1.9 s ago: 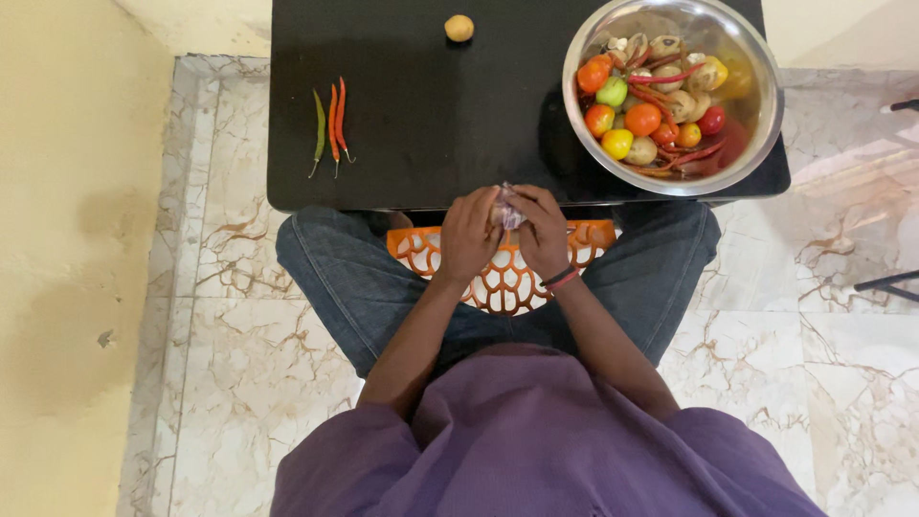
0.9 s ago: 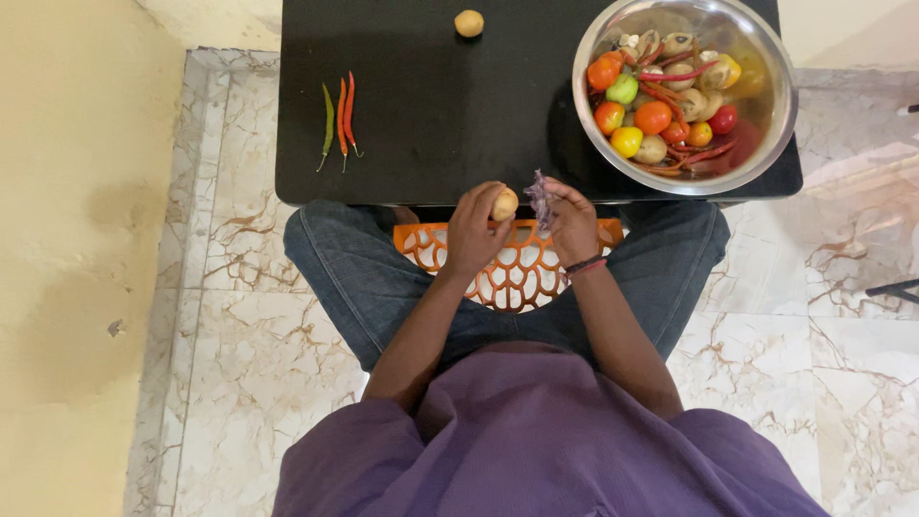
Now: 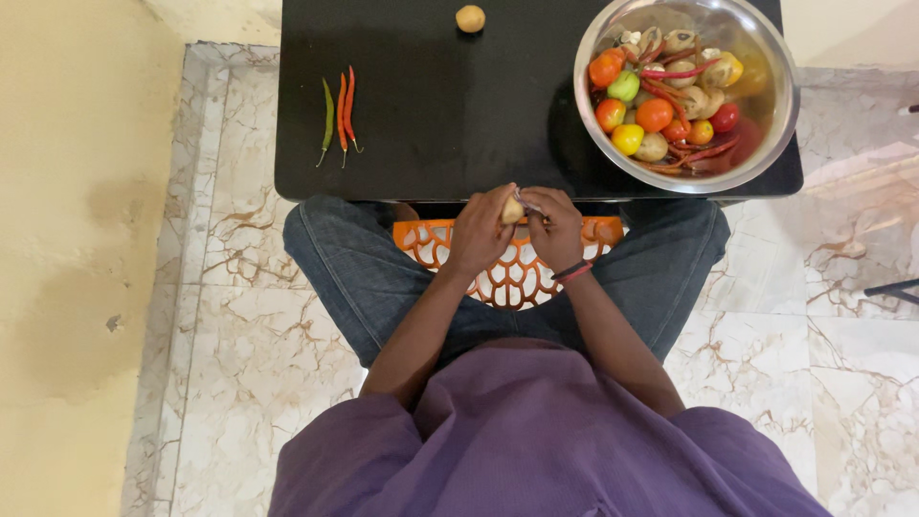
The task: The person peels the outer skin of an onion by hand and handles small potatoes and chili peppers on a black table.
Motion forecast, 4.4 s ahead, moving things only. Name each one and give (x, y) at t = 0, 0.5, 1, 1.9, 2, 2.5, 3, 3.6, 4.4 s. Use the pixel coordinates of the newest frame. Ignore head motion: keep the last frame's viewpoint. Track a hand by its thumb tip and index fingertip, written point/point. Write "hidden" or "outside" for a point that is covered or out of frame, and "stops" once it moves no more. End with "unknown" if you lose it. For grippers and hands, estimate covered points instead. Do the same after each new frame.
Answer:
crumpled purple and white scrap: (527, 204) (516, 199) (517, 202) (517, 195) (517, 194) (517, 195) (517, 196) (526, 195) (502, 210)
right hand: (535, 211)/(522, 195) (532, 213)/(517, 197) (531, 214)/(517, 201) (527, 224)/(512, 203) (535, 213)/(521, 193) (527, 219)/(513, 199) (536, 209)/(522, 186) (539, 210)/(529, 187) (523, 227)/(508, 210)

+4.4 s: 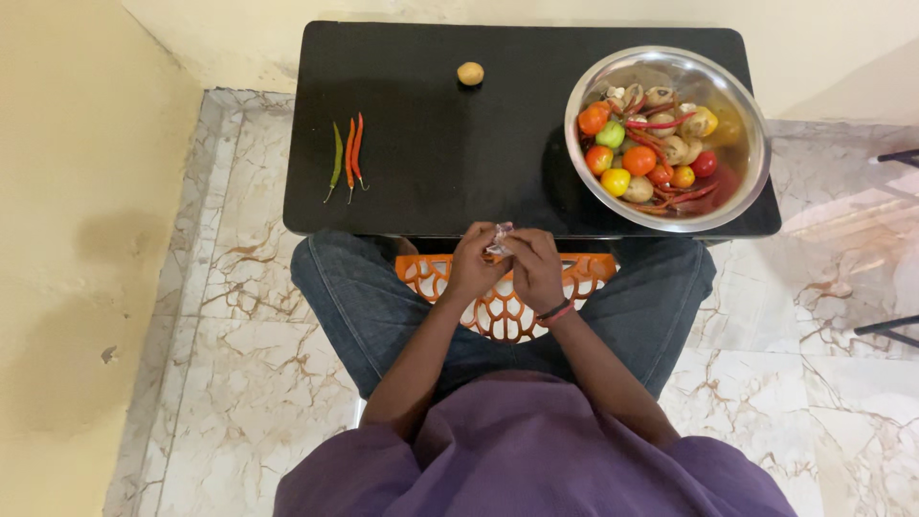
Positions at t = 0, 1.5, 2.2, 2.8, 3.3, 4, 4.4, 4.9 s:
small yellow-brown potato: hidden (500, 246) (490, 234) (488, 231) (495, 236) stops
crumpled purple and white scrap: (500, 240) (511, 233) (508, 235) (505, 235) (523, 229) (506, 231) (503, 232) (514, 230)
left hand: (512, 257)/(511, 224) (504, 243)/(505, 242) (496, 232)/(496, 230) (495, 234)/(496, 222) (497, 240)/(495, 222) (489, 249)/(496, 227) stops
right hand: (519, 256)/(505, 240) (530, 249)/(516, 225) (522, 251)/(513, 231) (518, 252)/(510, 231) (534, 240)/(527, 219) (523, 248)/(513, 233) (519, 248)/(508, 235) (532, 240)/(520, 222)

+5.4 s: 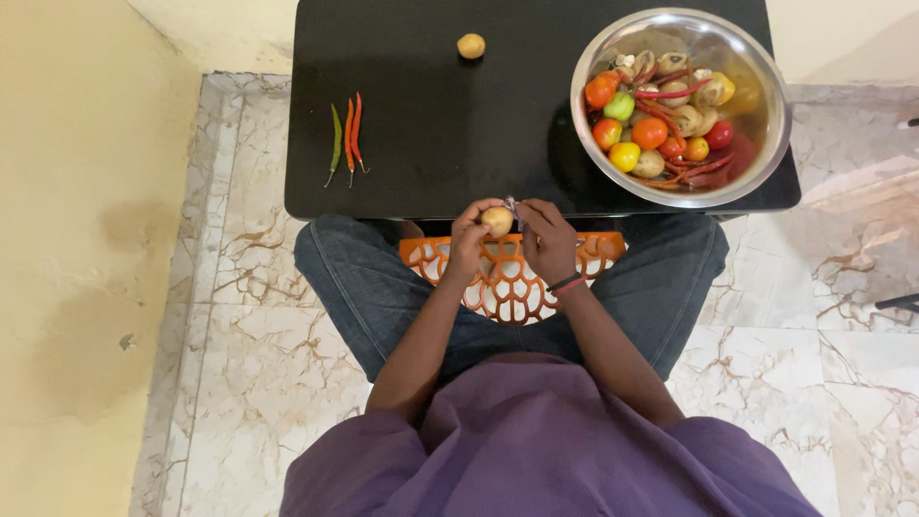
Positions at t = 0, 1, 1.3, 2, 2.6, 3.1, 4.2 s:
left hand: (484, 227)/(500, 205) (482, 215)/(487, 194) (484, 216)/(487, 196) (485, 216)/(487, 197) (501, 217)/(496, 195) (514, 232)/(512, 195) (507, 224)/(502, 196)

